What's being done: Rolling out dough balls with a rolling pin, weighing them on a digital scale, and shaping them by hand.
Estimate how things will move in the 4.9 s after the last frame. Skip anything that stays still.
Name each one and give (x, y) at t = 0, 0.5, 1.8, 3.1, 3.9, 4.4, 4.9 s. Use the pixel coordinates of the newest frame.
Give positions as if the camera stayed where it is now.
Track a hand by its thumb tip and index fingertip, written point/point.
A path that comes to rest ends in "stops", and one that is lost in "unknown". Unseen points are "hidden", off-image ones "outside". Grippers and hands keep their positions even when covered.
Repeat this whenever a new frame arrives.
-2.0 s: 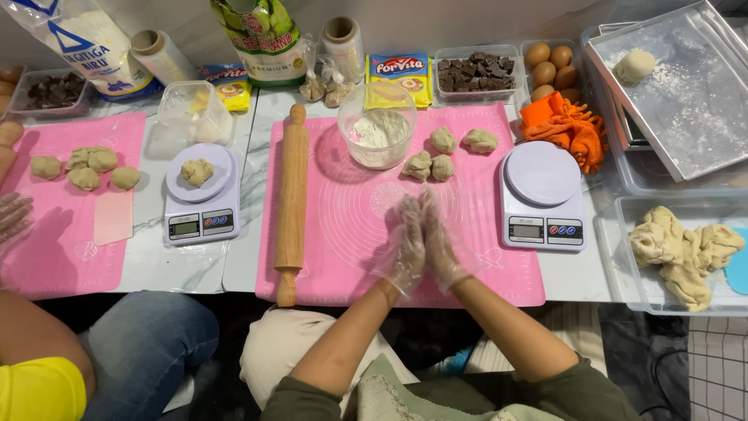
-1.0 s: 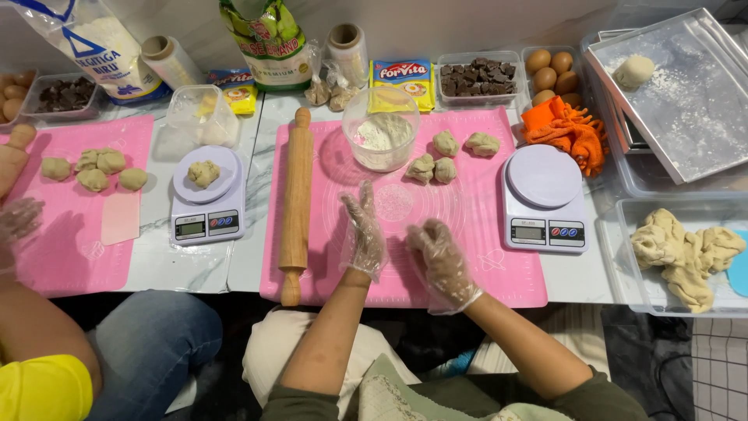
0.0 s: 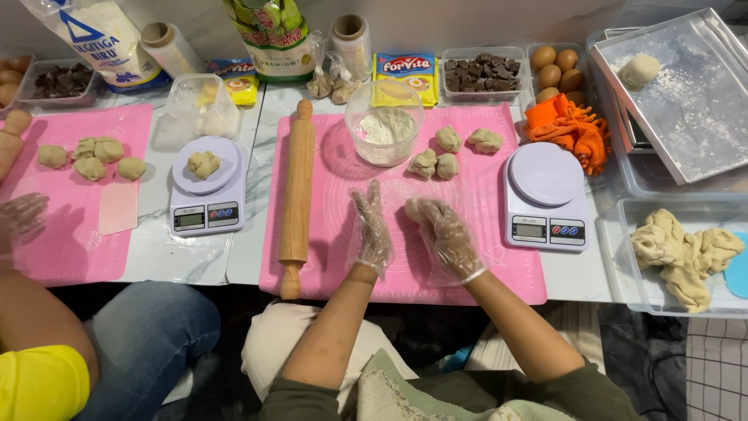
left hand: (380, 223)/(373, 203) (373, 192)/(393, 183) (345, 240)/(385, 195) (397, 208)/(399, 191) (435, 230)/(433, 206) (409, 205)/(407, 187) (417, 209)/(418, 190)
right hand: (414, 222)/(413, 200) (414, 204)/(406, 196) (421, 212)/(422, 198) (414, 212)/(407, 199) (438, 197)/(428, 183) (435, 214)/(427, 197) (446, 209)/(437, 189)

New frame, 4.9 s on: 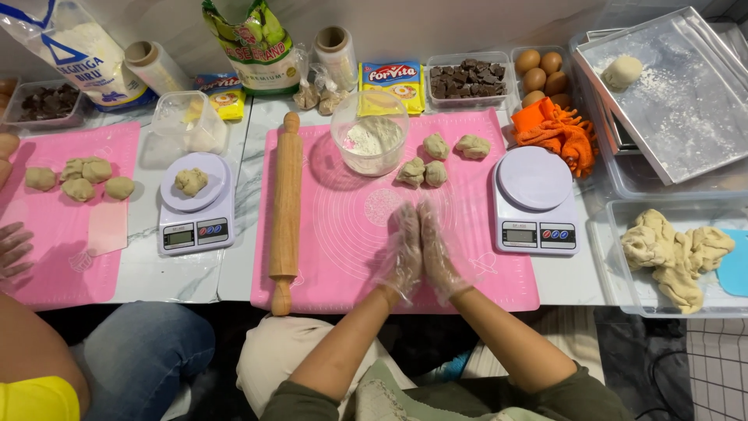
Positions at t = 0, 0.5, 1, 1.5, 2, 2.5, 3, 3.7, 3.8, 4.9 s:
left hand: (401, 218)/(403, 198) (341, 198)/(370, 186) (328, 198)/(357, 189) (314, 204)/(349, 192) (391, 232)/(395, 220) (403, 226)/(393, 210) (380, 234)/(375, 224) (380, 235)/(347, 211) (343, 210)/(365, 194) (406, 233)/(416, 217)
right hand: (429, 217)/(421, 197) (396, 222)/(399, 216) (391, 263)/(386, 242) (383, 264)/(368, 243) (430, 213)/(417, 197) (422, 227)/(402, 213) (398, 228)/(390, 201) (400, 241)/(408, 221) (390, 228)/(400, 214) (421, 213)/(414, 195)

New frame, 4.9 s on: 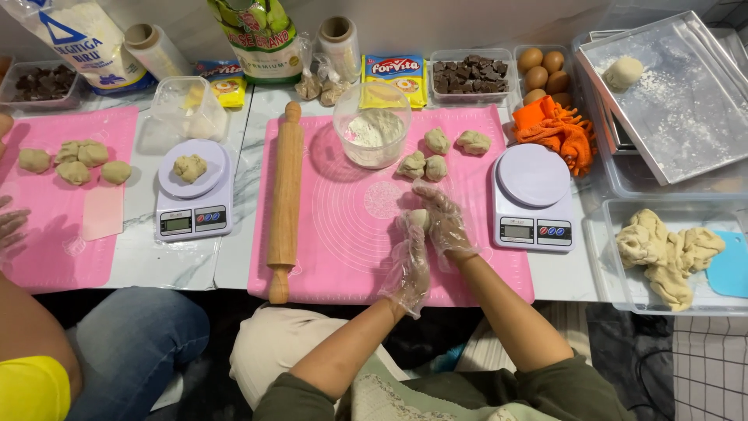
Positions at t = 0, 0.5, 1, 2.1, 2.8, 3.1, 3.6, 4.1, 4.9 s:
smooth round dough ball: (418, 220) (404, 221) (408, 226) hidden (412, 218) (404, 223) (405, 218) (404, 218) (399, 219)
left hand: (410, 224)/(419, 210) (348, 225)/(370, 198) (351, 206)/(366, 188) (359, 225)/(349, 200) (406, 221)/(397, 194) (378, 206)/(376, 187) (340, 207)/(363, 192) (344, 206)/(368, 191) (393, 201)/(420, 210)
right hand: (424, 206)/(418, 188) (420, 207)/(414, 186) (400, 235)/(398, 213) (395, 219)/(388, 205) (441, 200)/(418, 181) (439, 193)/(423, 175) (408, 229)/(405, 201) (401, 232)/(396, 207) (401, 214)/(397, 197)

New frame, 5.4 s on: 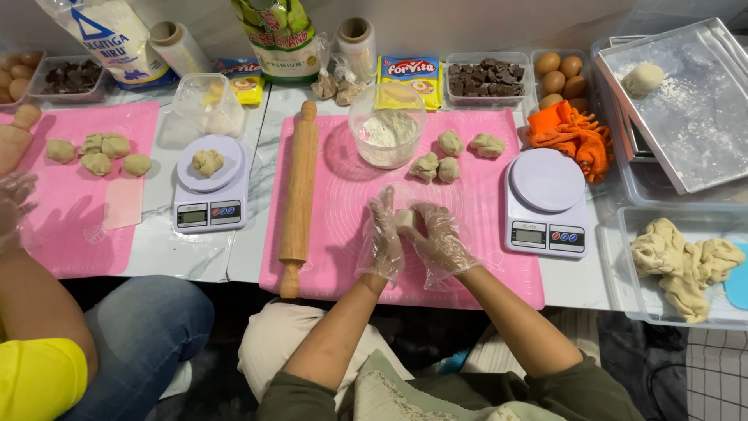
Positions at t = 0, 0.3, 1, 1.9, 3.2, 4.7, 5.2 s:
smooth round dough ball: (406, 220) (403, 234) hidden (426, 218) hidden (413, 214) (414, 214)
left hand: (393, 211)/(386, 187) (362, 196)/(392, 179) (358, 200)/(378, 188) (409, 232)/(397, 200) (368, 199)/(383, 191) (394, 214)/(393, 191) (393, 204)/(400, 197)
right hand: (397, 226)/(405, 207) (395, 249)/(395, 220) (407, 257)/(394, 230) (464, 194)/(437, 182) (411, 225)/(410, 222) (423, 202)/(414, 184) (428, 193)/(413, 191)

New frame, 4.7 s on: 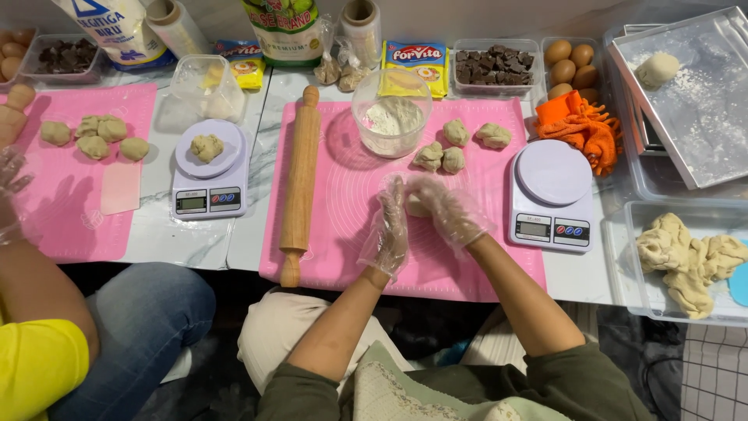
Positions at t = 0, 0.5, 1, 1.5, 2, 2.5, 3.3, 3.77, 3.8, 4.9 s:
left hand: (398, 204)/(397, 181) (398, 194)/(404, 188) (377, 197)/(372, 185) (364, 187)/(376, 185) (404, 196)/(399, 188) (428, 210)/(423, 208) (388, 207)/(371, 200) (408, 210)/(411, 188) (408, 209)/(413, 187) (359, 185)/(380, 171)
right hand: (428, 193)/(419, 174) (434, 184)/(418, 181) (409, 235)/(413, 206) (403, 224)/(406, 215) (451, 192)/(446, 178) (429, 215)/(436, 205) (444, 178)/(432, 159) (476, 179)/(465, 166) (470, 182)/(460, 168) (409, 222)/(411, 203)

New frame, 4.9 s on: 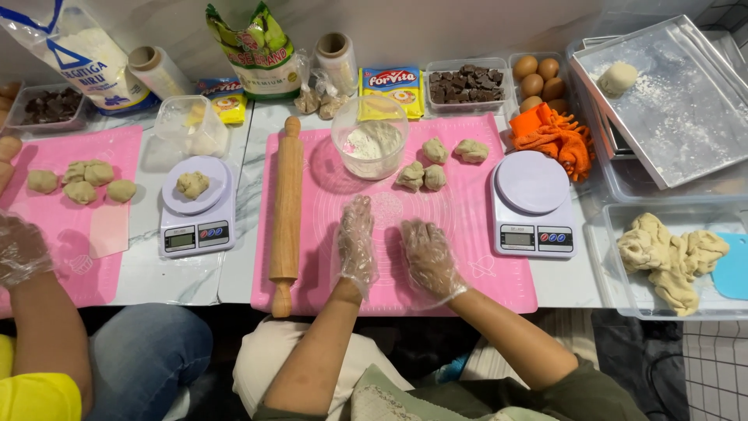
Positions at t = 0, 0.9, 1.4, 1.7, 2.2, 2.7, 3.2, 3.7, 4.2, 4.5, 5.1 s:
smooth round dough ball: hidden (425, 226) (423, 226) (421, 227) (418, 228) (420, 229) (405, 226) (405, 232) (395, 220) (393, 218) hidden
left hand: (342, 212)/(363, 196) (383, 236)/(397, 213) (378, 219)/(385, 200) (387, 235)/(389, 213) (388, 222)/(400, 205) (385, 220)/(397, 216) (418, 226)/(403, 209) (403, 224)/(407, 219) (396, 211)/(395, 209) (385, 217)/(399, 214) (416, 218)/(416, 218)
right hand: (397, 243)/(397, 225) (440, 213)/(429, 195) (412, 239)/(405, 217) (415, 233)/(410, 203) (444, 225)/(436, 200) (425, 220)/(426, 204) (406, 242)/(415, 199) (390, 252)/(388, 205) (396, 233)/(402, 195) (387, 234)/(409, 188) (393, 248)/(399, 213)

